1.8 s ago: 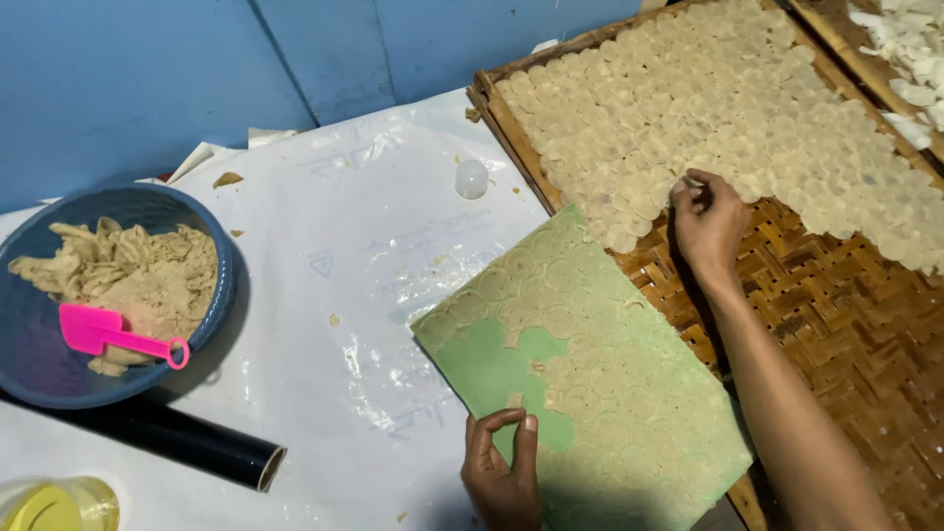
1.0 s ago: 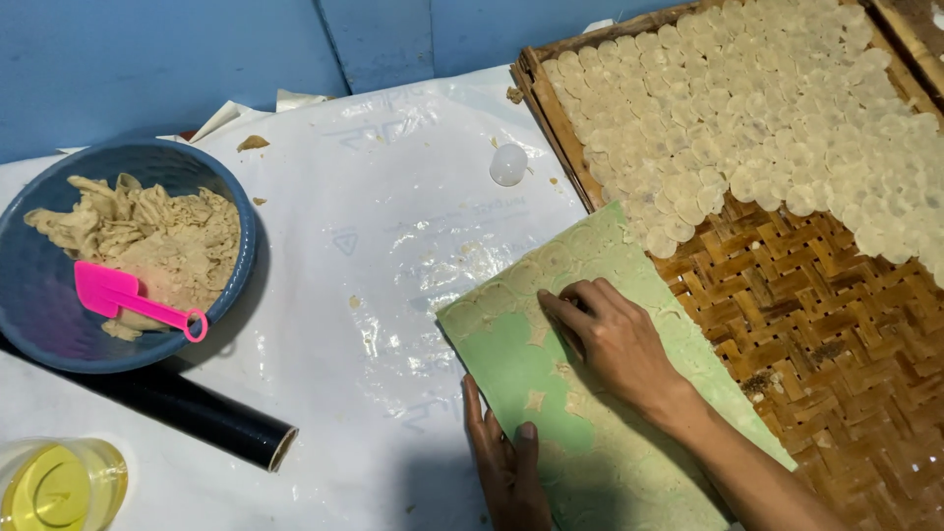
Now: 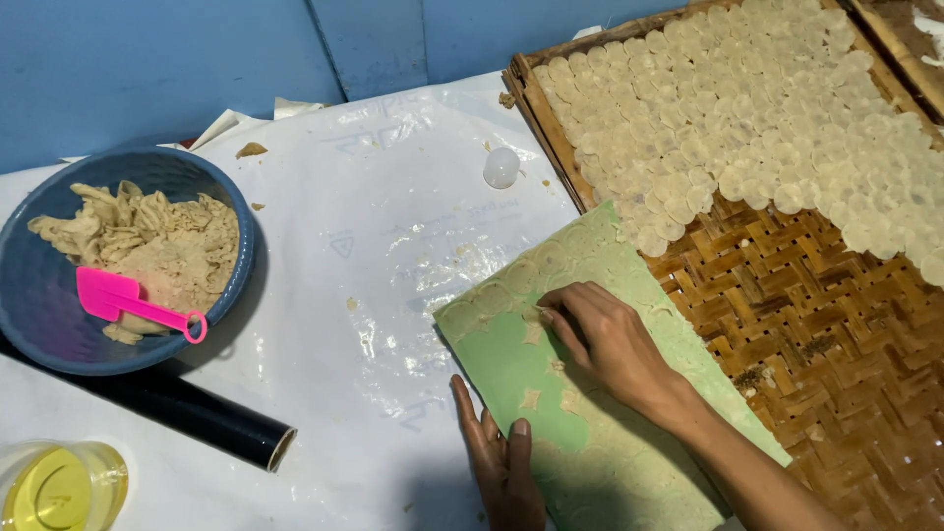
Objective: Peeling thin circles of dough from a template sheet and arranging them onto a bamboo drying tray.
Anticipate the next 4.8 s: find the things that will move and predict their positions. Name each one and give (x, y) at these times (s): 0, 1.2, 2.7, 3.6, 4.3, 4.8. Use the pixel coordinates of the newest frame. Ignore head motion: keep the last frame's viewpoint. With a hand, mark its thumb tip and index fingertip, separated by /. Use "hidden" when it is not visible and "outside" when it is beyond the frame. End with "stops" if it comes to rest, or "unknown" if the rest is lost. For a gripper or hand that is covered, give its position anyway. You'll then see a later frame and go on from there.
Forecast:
thin dough circle: (546, 314) (724, 210) (730, 198) stops
thin dough circle: hidden (515, 282) (515, 282) (515, 282) (508, 292) (566, 298)
left hand: (524, 433)/(457, 380) (526, 440)/(462, 380) (527, 426)/(477, 375) stops
right hand: (546, 318)/(544, 307) (735, 213)/(737, 206) (576, 352)/(568, 344) (512, 313)/(510, 281) (527, 303)/(532, 297) (578, 301)/(584, 297)

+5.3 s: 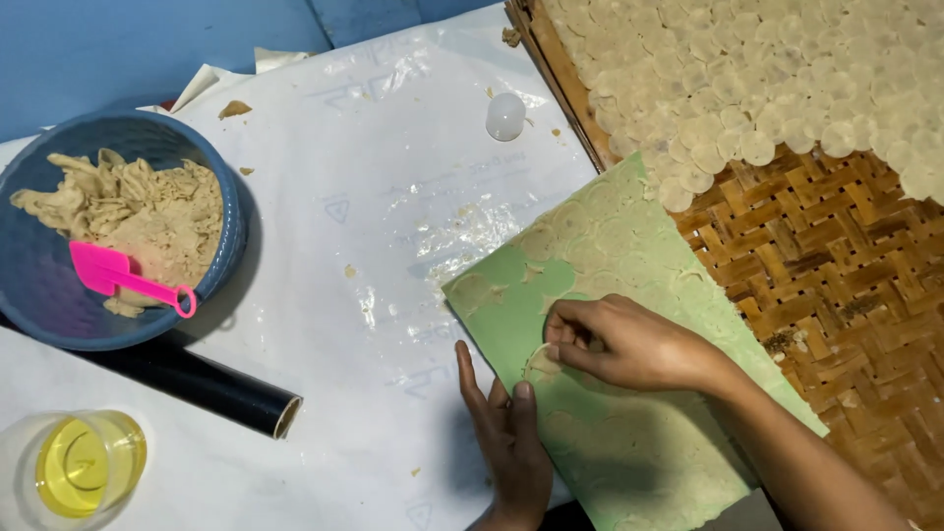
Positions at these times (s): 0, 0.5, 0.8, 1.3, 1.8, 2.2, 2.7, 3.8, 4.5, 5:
green template sheet: (631, 351) (628, 355) (611, 356) (623, 355) (620, 355) (610, 350) (622, 344) (613, 351) (628, 351) (632, 354)
thin dough circle: (543, 358) (552, 351) (610, 306) (766, 196) (810, 151) hidden hidden hidden hidden hidden
thin dough circle: hidden hidden (462, 296) (462, 296) (462, 296) (462, 296) (462, 296) (652, 225) (823, 166) (827, 166)
left hand: (519, 392)/(462, 349) (515, 386)/(483, 350) (521, 391)/(484, 351) (526, 392)/(481, 359) (523, 391)/(480, 358) (529, 392)/(477, 353) (531, 389)/(475, 350) (542, 387)/(540, 387) (538, 383)/(531, 385) (534, 394)/(495, 352)
right hand: (555, 351)/(568, 354) (568, 339)/(575, 344) (627, 307)/(623, 298) (789, 200)/(796, 195) (803, 158)/(820, 144) (649, 229)/(646, 208) (467, 304)/(464, 275) (658, 238)/(658, 232) (831, 165)/(836, 162) (836, 168)/(836, 150)

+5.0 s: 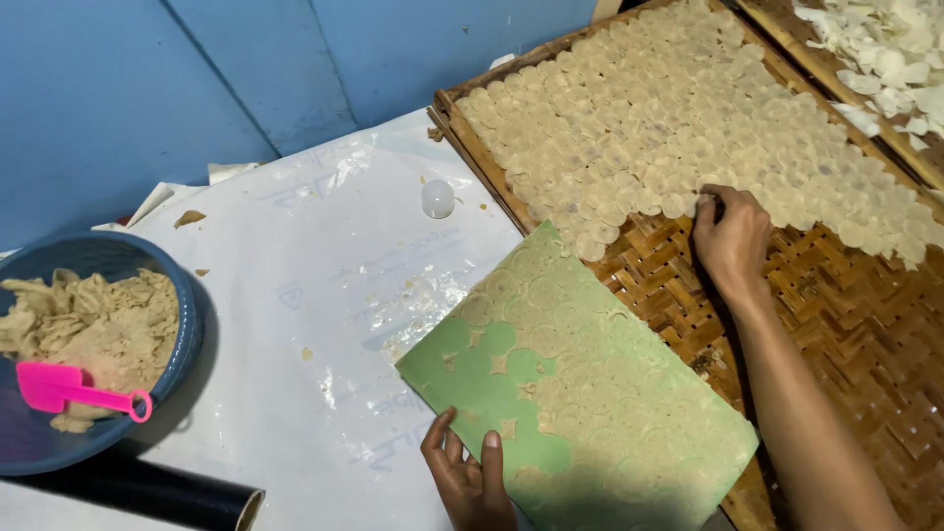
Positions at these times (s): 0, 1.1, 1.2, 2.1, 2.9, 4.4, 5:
thin dough circle: (504, 288) (504, 288) (502, 294) (529, 284) (731, 207) hidden hidden
right hand: (710, 203)/(707, 189) (501, 295)/(500, 281) (501, 291)/(503, 286) (536, 289)/(532, 285) (736, 212)/(736, 207) (583, 282)/(591, 276) (597, 284)/(598, 274)

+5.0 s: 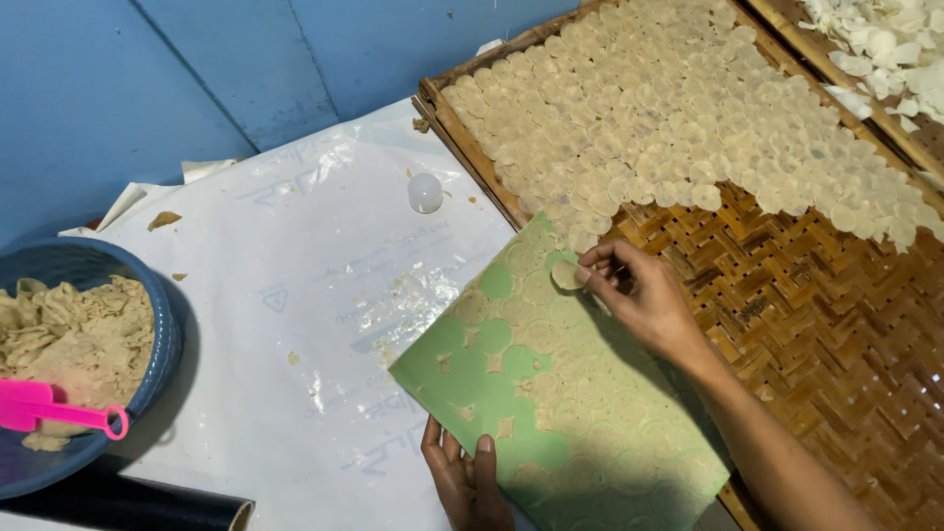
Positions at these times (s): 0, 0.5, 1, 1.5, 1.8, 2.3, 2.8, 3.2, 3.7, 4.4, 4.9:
thin dough circle: (566, 273) (701, 219) (744, 186) (738, 178) hidden hidden hidden hidden hidden hidden hidden
thin dough circle: hidden hidden hidden (472, 311) (472, 311) (476, 308) (484, 331) (605, 279) (763, 202) hidden hidden
right hand: (585, 277)/(586, 267) (719, 223)/(720, 214) (745, 187)/(745, 182) (740, 178)/(754, 161) (568, 261)/(561, 247) (473, 321)/(475, 309) (497, 337)/(491, 317) (620, 283)/(613, 269) (768, 202)/(773, 193) (680, 233)/(681, 226) (557, 298)/(558, 285)

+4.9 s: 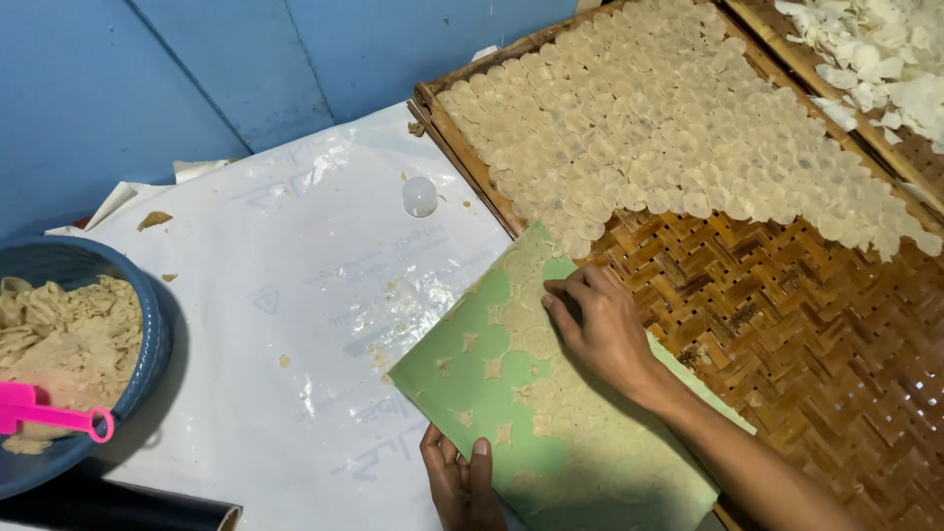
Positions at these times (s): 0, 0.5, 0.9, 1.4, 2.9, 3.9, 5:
thin dough circle: (537, 296) (541, 299) (611, 277) (609, 248) (606, 221) hidden hidden
thin dough circle: hidden hidden hidden (521, 323) (522, 325) (637, 216) hidden
right hand: (550, 301)/(551, 289) (557, 304)/(555, 295) (620, 273)/(618, 263) (617, 242)/(617, 236) (532, 337)/(531, 327) (637, 216)/(642, 203) (553, 353)/(555, 338)

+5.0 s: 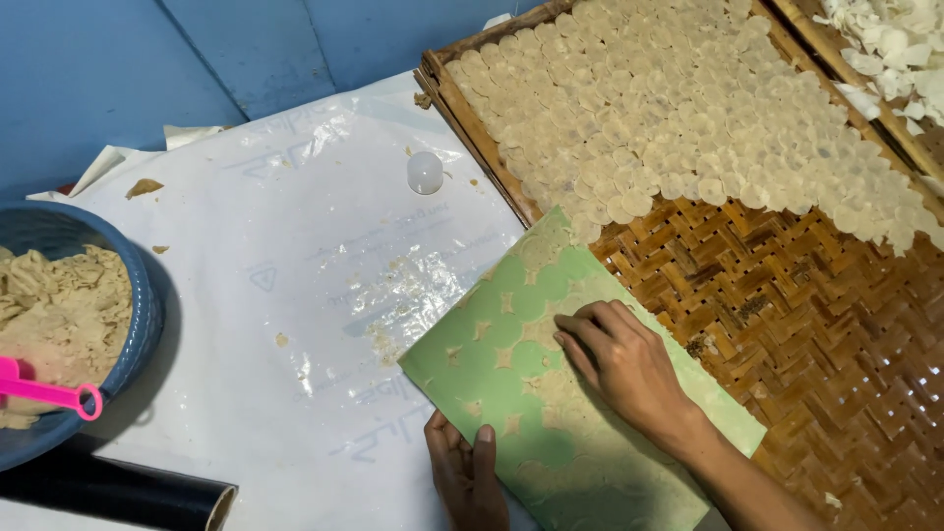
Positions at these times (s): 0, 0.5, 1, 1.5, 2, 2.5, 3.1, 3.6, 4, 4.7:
green template sheet: (581, 381) (579, 380) (578, 380) (579, 378) (579, 380) (574, 379) (568, 369) (563, 386) (598, 416) (625, 416)
thin dough circle: (561, 330) (561, 330) (561, 330) (559, 329) (567, 322) (671, 206) hidden hidden hidden hidden
left hand: (486, 437)/(462, 400) (484, 437)/(460, 398) (485, 438)/(460, 398) (483, 438)/(461, 399) (486, 436)/(462, 398) (485, 437)/(459, 398) (469, 427)/(448, 394) (453, 431)/(457, 391) (466, 448)/(502, 415) (502, 466)/(524, 434)
right hand: (561, 339)/(563, 323) (559, 340)/(562, 323) (560, 334)/(568, 322) (558, 340)/(565, 315) (586, 321)/(582, 311) (670, 208)/(673, 204) (530, 401)/(512, 308) unknown

